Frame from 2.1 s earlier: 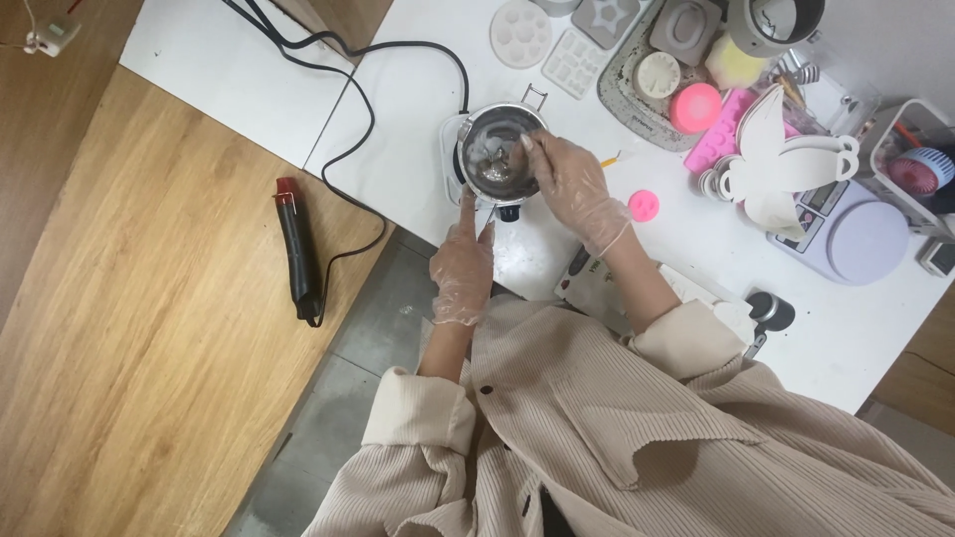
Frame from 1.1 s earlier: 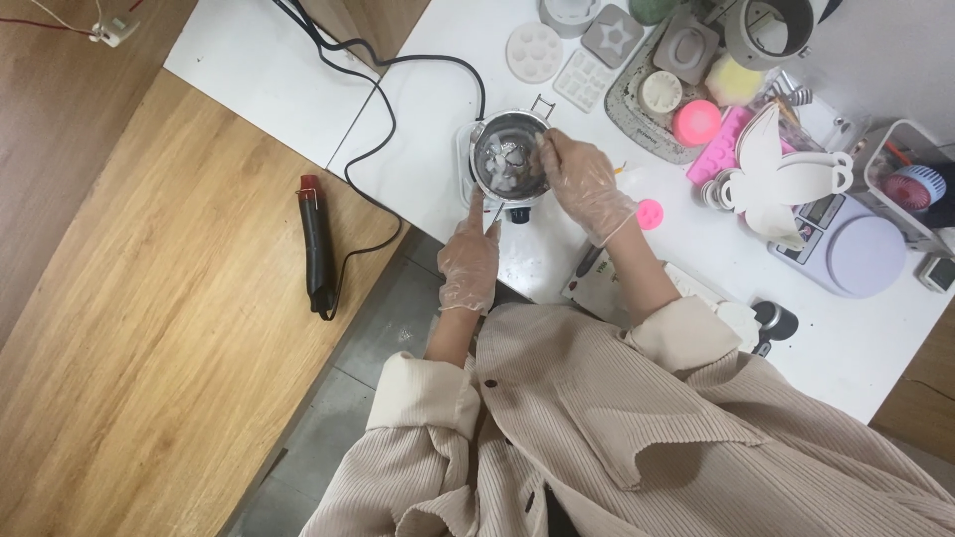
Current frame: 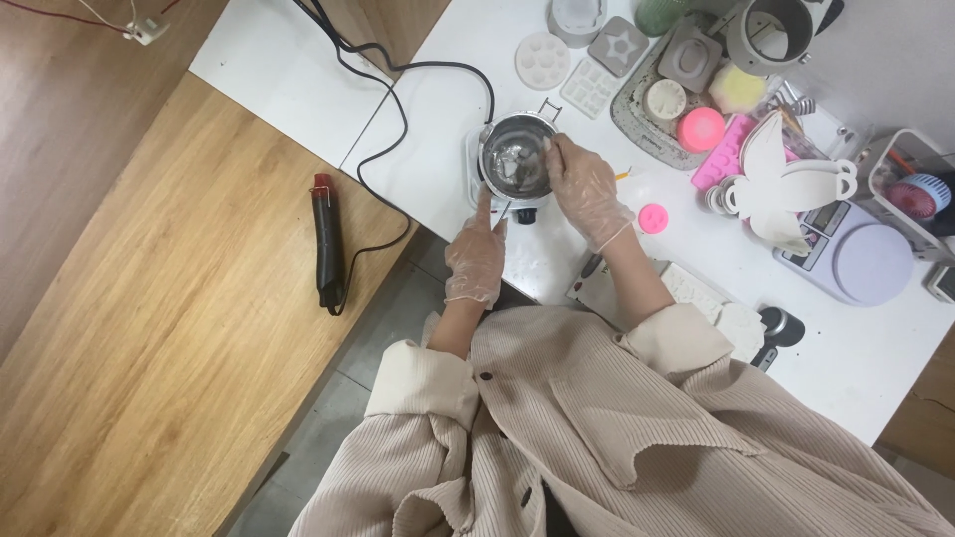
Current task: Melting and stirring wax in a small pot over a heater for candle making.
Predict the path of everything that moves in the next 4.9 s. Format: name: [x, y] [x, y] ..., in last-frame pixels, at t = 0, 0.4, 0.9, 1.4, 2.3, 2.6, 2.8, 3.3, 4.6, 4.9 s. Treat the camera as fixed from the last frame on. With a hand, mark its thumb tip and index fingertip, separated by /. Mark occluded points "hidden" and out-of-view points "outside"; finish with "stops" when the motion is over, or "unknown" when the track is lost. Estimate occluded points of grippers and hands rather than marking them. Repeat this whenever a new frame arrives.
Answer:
small steel melting pot with wire handle: [521, 158] [522, 159] [521, 159] [522, 159] [544, 162] [544, 162] [544, 162] [544, 162] [535, 170] [536, 169]
small metal stirring spoon: [533, 154] [537, 149] [535, 143] [546, 135] [564, 148] [544, 136] [536, 143] [515, 156] [560, 150] [568, 159]
left hand: [504, 223]/[480, 184] [505, 223]/[482, 183] [506, 224]/[481, 182] [509, 222]/[481, 182] [545, 124]/[489, 80] [496, 119]/[450, 84] [430, 81]/[402, 61] [346, 159]/[341, 129] [506, 212]/[480, 206] [521, 209]/[517, 221]
right hand: [550, 143]/[550, 145] [552, 138]/[554, 148] [553, 138]/[549, 139] [579, 127]/[564, 128] [572, 133]/[557, 141] [559, 127]/[551, 141] [552, 132]/[544, 144] [530, 147]/[529, 156] [585, 157]/[578, 156] [592, 169]/[585, 164]

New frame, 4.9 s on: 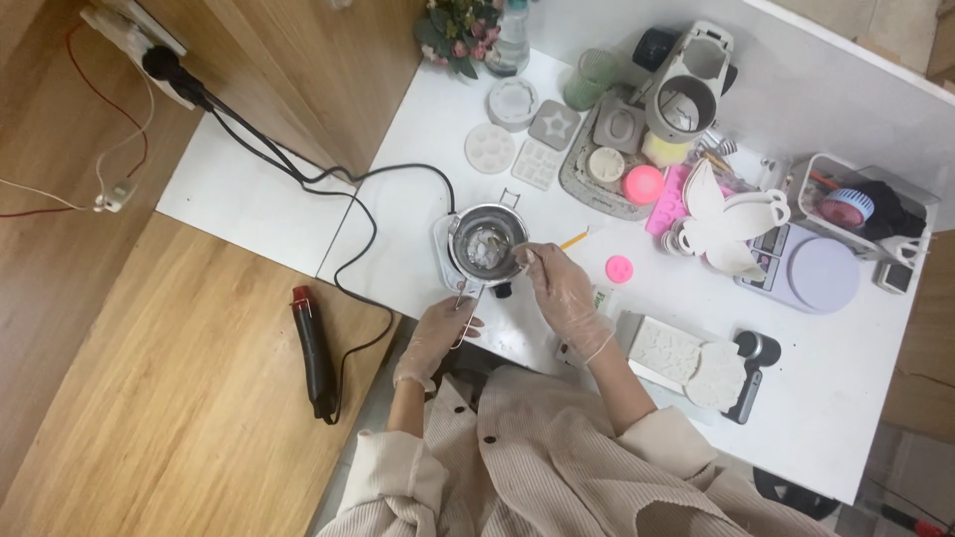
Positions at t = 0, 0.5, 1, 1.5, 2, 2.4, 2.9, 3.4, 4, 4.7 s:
left hand: [473, 297]/[474, 305] [495, 291]/[497, 311] [503, 298]/[509, 322] [502, 303]/[508, 324] [503, 302]/[508, 326] [503, 303]/[508, 326] [504, 302]/[508, 327] [504, 301]/[508, 324] [500, 301]/[499, 324] [490, 302]/[486, 331]
right hand: [529, 257]/[523, 252] [538, 260]/[533, 255] [521, 271]/[516, 250] [514, 267]/[509, 249] [512, 267]/[505, 250] [514, 264]/[507, 245] [515, 263]/[508, 245] [510, 266]/[505, 250] [507, 264]/[501, 249] [506, 268]/[498, 254]

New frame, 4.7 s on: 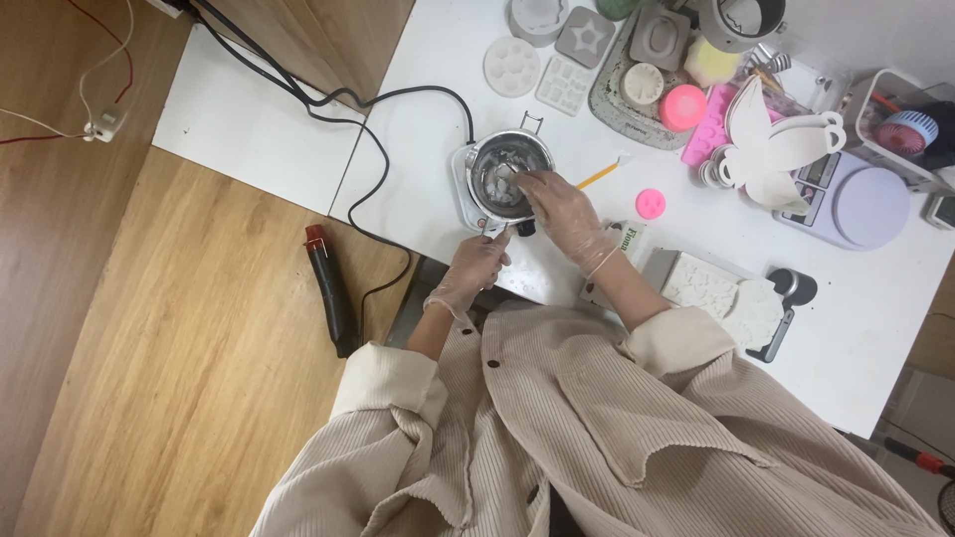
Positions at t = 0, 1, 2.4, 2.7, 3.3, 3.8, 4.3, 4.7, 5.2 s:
left hand: [509, 230]/[505, 261] [483, 214]/[464, 252] [454, 199]/[430, 251] [454, 195]/[425, 249] [455, 189]/[411, 234] [457, 188]/[411, 229] [457, 189]/[413, 232] [457, 189]/[412, 231] [452, 196]/[409, 227]

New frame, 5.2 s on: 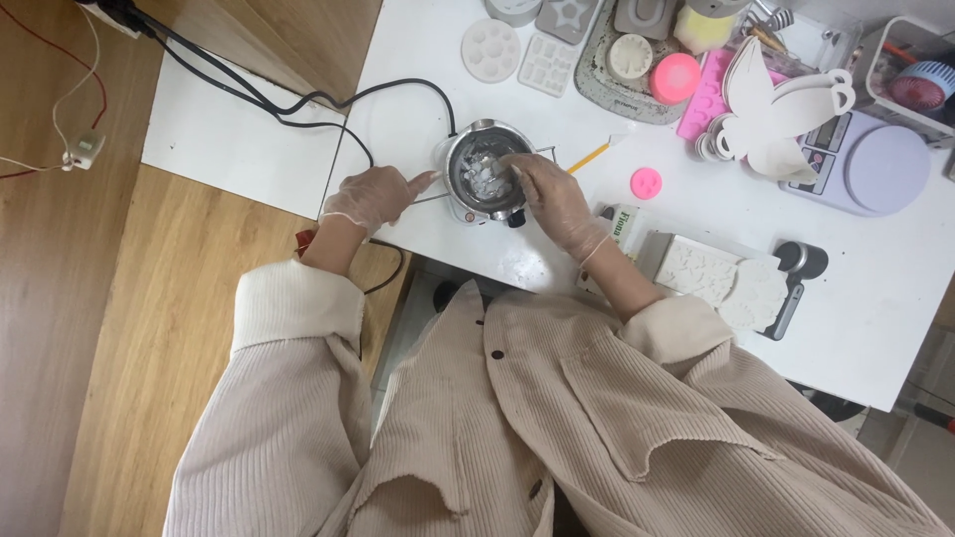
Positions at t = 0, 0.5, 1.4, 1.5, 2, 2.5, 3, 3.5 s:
left hand: [435, 184]/[395, 219] [435, 173]/[391, 216] [436, 160]/[381, 165] stops
right hand: [513, 172]/[505, 163] [502, 189]/[491, 177] [518, 194]/[508, 181] [520, 181]/[511, 168] [507, 193]/[495, 181] [508, 184]/[499, 174] stops

